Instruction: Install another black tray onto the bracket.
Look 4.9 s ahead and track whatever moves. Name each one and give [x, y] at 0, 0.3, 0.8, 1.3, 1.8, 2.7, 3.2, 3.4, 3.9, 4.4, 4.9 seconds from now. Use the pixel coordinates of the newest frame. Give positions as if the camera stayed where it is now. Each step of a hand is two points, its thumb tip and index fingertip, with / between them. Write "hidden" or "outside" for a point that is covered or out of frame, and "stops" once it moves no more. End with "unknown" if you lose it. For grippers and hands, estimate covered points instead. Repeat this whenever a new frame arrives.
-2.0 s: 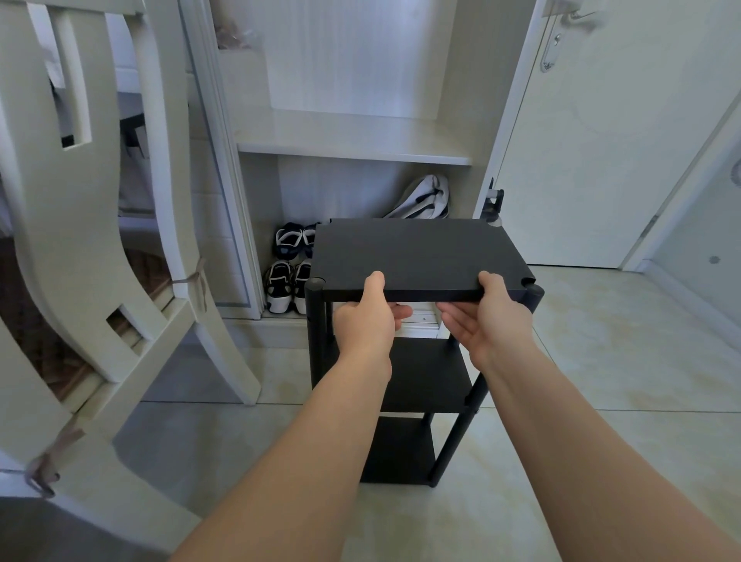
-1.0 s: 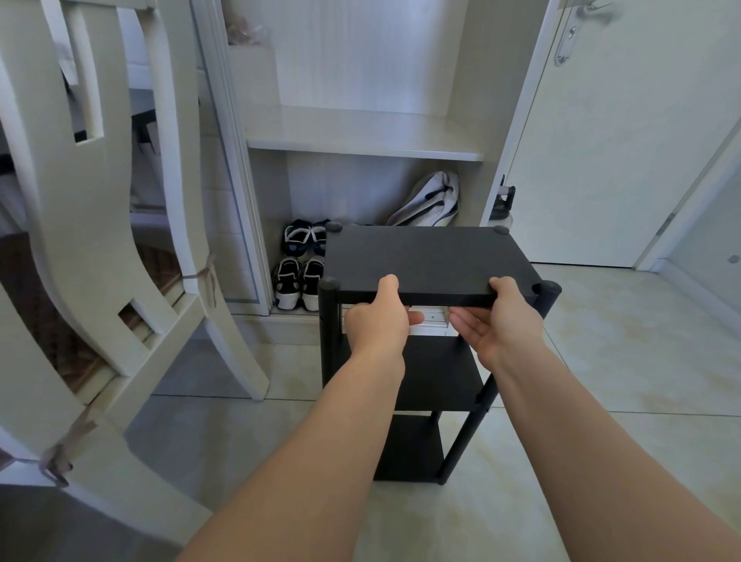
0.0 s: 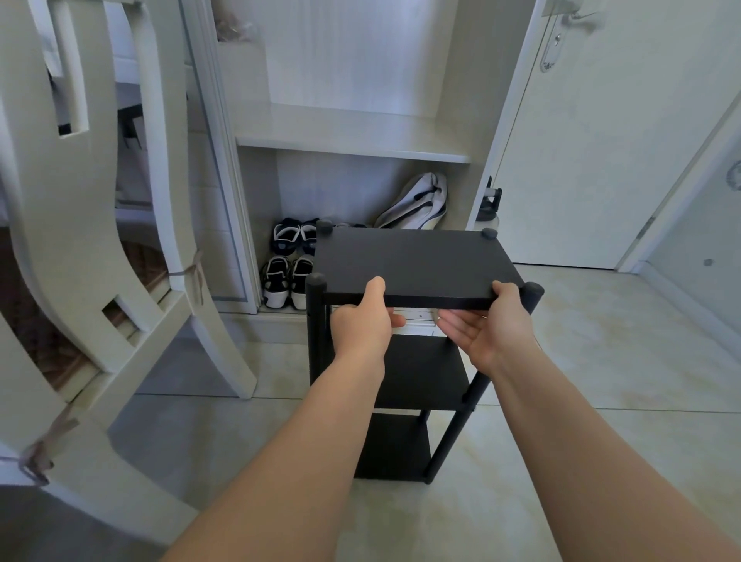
black shelf rack frame: [417, 373] [417, 373] [416, 382] [407, 385] [408, 392] stops
left hand: [374, 281]/[379, 302] [377, 281]/[381, 304] [408, 287]/[402, 299] [383, 280]/[386, 287] [422, 305]/[426, 311] [385, 288]/[386, 301] [374, 281]/[379, 297] [373, 281]/[377, 298] [375, 286]/[376, 302] stops
right hand: [484, 285]/[460, 301] [487, 286]/[463, 302] [498, 297]/[482, 328] [526, 281]/[537, 276] [490, 297]/[490, 308] [482, 286]/[472, 304] [478, 292]/[474, 305] [477, 292]/[473, 303] [476, 299]/[473, 306] [474, 304]/[474, 313] [476, 303]/[473, 316]

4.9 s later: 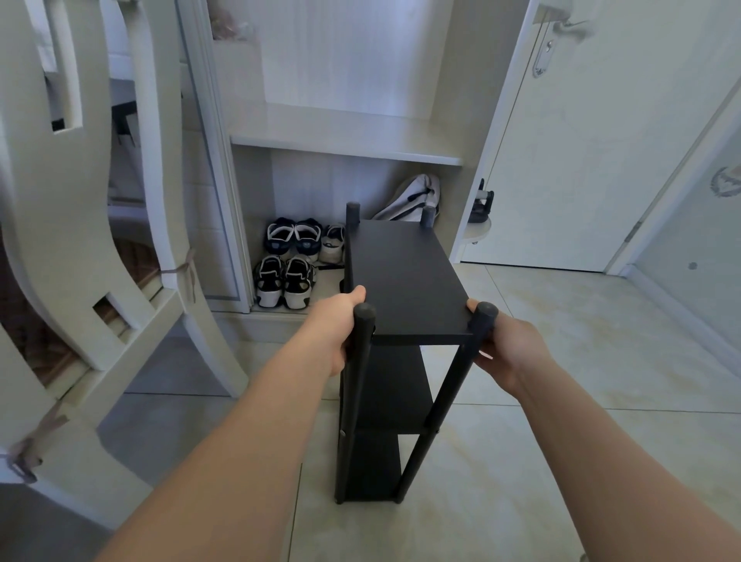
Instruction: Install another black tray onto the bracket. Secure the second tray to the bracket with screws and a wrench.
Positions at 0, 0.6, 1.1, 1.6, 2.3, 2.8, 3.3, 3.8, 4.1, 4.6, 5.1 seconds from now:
black tray: [406, 277] [406, 278] [406, 278] [445, 277] [546, 310] [503, 394] [462, 414] [461, 426] [461, 445] [455, 445] [446, 428]
black shelf rack frame: [393, 388] [392, 390] [391, 393] [404, 390] [447, 358] [407, 392] [373, 408] [369, 418] [363, 434] [352, 444] [350, 428]
left hand: [364, 290]/[368, 304] [343, 278]/[366, 313] [368, 393]/[368, 378] [393, 368]/[391, 350] [519, 393]/[508, 383] [469, 435]/[467, 423] [429, 455]/[434, 446] [423, 472]/[429, 466] [418, 491]/[425, 489] [423, 498]/[428, 494] [416, 476]/[422, 475]
right hand: [466, 303]/[463, 315] [502, 286]/[486, 301] [446, 355]/[443, 301] [480, 384]/[497, 313] [598, 342]/[594, 329] [539, 428]/[539, 421] [493, 452]/[496, 454] [494, 480]/[495, 494] [493, 514]/[490, 517] [494, 511]/[486, 501] [486, 487]/[478, 474]

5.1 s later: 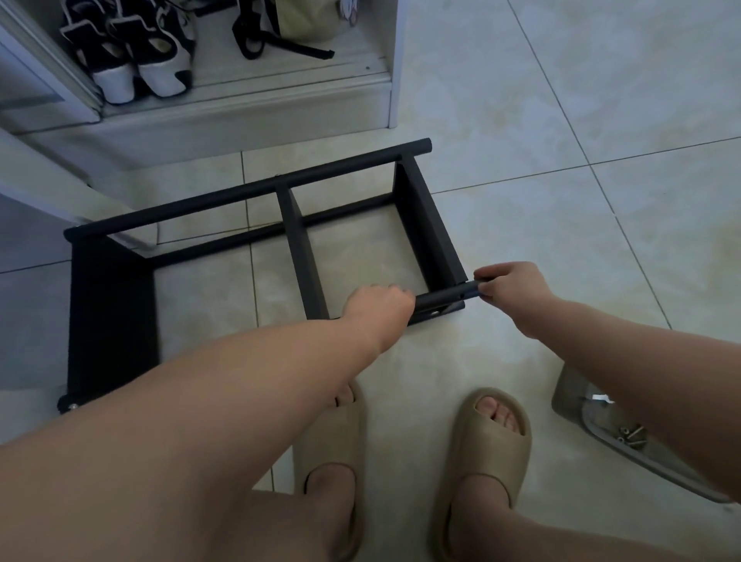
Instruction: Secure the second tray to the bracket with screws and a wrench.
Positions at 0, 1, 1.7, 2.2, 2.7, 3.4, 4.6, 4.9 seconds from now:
black tray: [428, 228] [428, 218] [428, 218] [428, 218] [428, 218] [428, 218] [427, 212] [427, 212]
black shelf rack frame: [300, 255] [305, 254] [305, 254] [305, 254] [305, 254] [305, 254] [292, 233] [292, 233]
silver screw: hidden hidden hidden hidden hidden [571, 298] [470, 297] [465, 298]
left hand: [387, 303]/[397, 297] [459, 335]/[469, 280] [590, 388]/[566, 362] [597, 397]/[585, 398] [597, 389]/[588, 386] [473, 290]/[468, 287] [455, 273]/[443, 287] [456, 273]/[443, 287]
right hand: [484, 292]/[474, 279] [504, 326]/[503, 278] [645, 431]/[638, 418] [658, 428]/[651, 412] [658, 415]/[657, 412] [573, 298]/[573, 294] [473, 304]/[483, 306] [462, 307]/[474, 311]

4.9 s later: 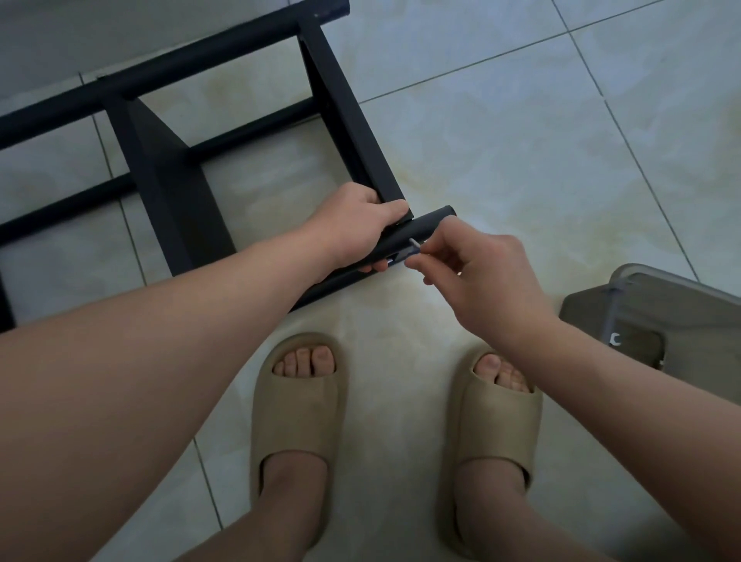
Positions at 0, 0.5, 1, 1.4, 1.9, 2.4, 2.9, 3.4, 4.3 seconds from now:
right hand: [413, 257]/[431, 260] [404, 243]/[421, 252] [418, 248]/[418, 252] [417, 240]/[420, 251] [411, 238]/[422, 209] [409, 230]/[420, 216] [414, 242]/[422, 221] [411, 242]/[418, 230] [416, 241]/[429, 236]

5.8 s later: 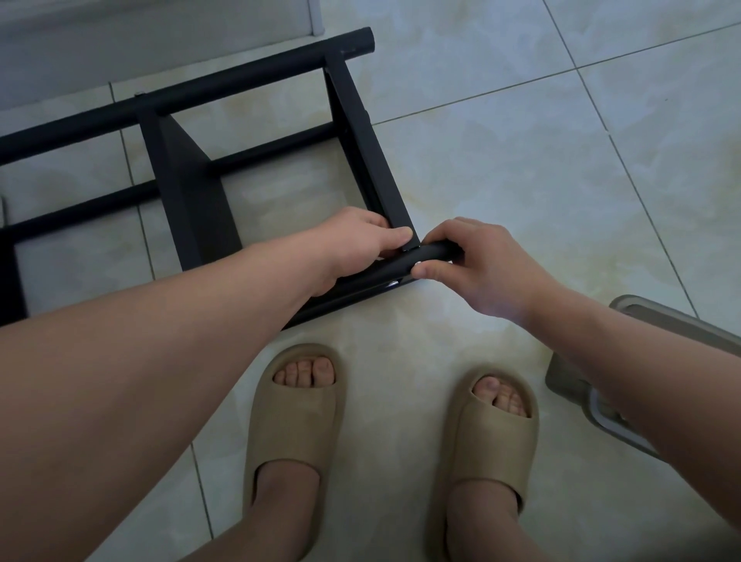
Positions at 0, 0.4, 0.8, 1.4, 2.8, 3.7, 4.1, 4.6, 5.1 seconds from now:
left hand: [413, 232]/[403, 251] [409, 238]/[402, 253] [412, 242]/[404, 256] [531, 306]/[549, 214] [603, 374]/[611, 376] [604, 385]/[600, 379] [615, 310]/[607, 331] [472, 137]/[518, 222] [353, 207]/[349, 241]
right hand: [413, 265]/[425, 254] [412, 265]/[427, 253] [412, 271]/[428, 258] [598, 327]/[612, 214] [569, 373]/[561, 358] [595, 394]/[592, 381] [705, 356]/[715, 344] [561, 207]/[551, 167] [421, 263]/[426, 224]

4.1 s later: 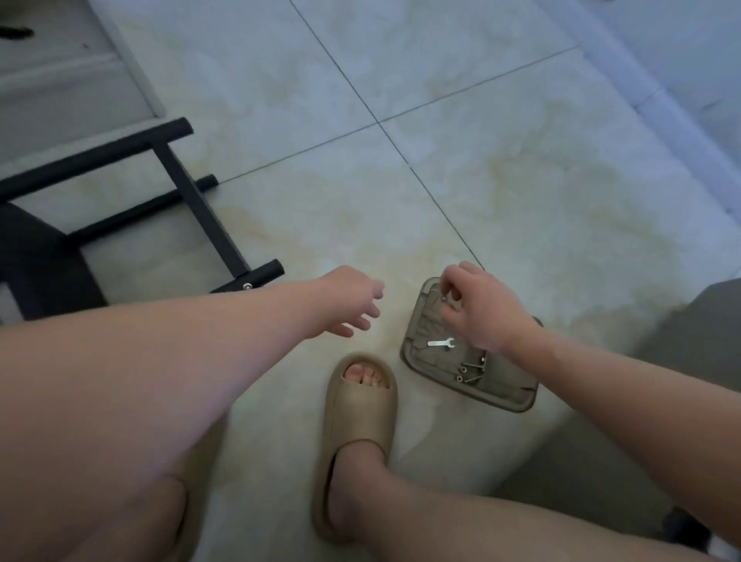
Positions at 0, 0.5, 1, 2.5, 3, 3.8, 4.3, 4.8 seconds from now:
black tray: [203, 212] [203, 212] [203, 212] [276, 244] stops
black shelf rack frame: [46, 261] [46, 261] [46, 261] [119, 254] [115, 248] [116, 252] stops
left hand: [376, 286]/[381, 301] [200, 194]/[237, 238] [180, 250]/[183, 277] [241, 326]/[227, 348] [245, 302]/[261, 290] [281, 319]/[280, 315] [281, 327]/[284, 320] [282, 329]/[292, 328]
right hand: [444, 304]/[445, 295] [216, 227]/[202, 208] [239, 282]/[247, 253] [265, 345]/[263, 246] stops

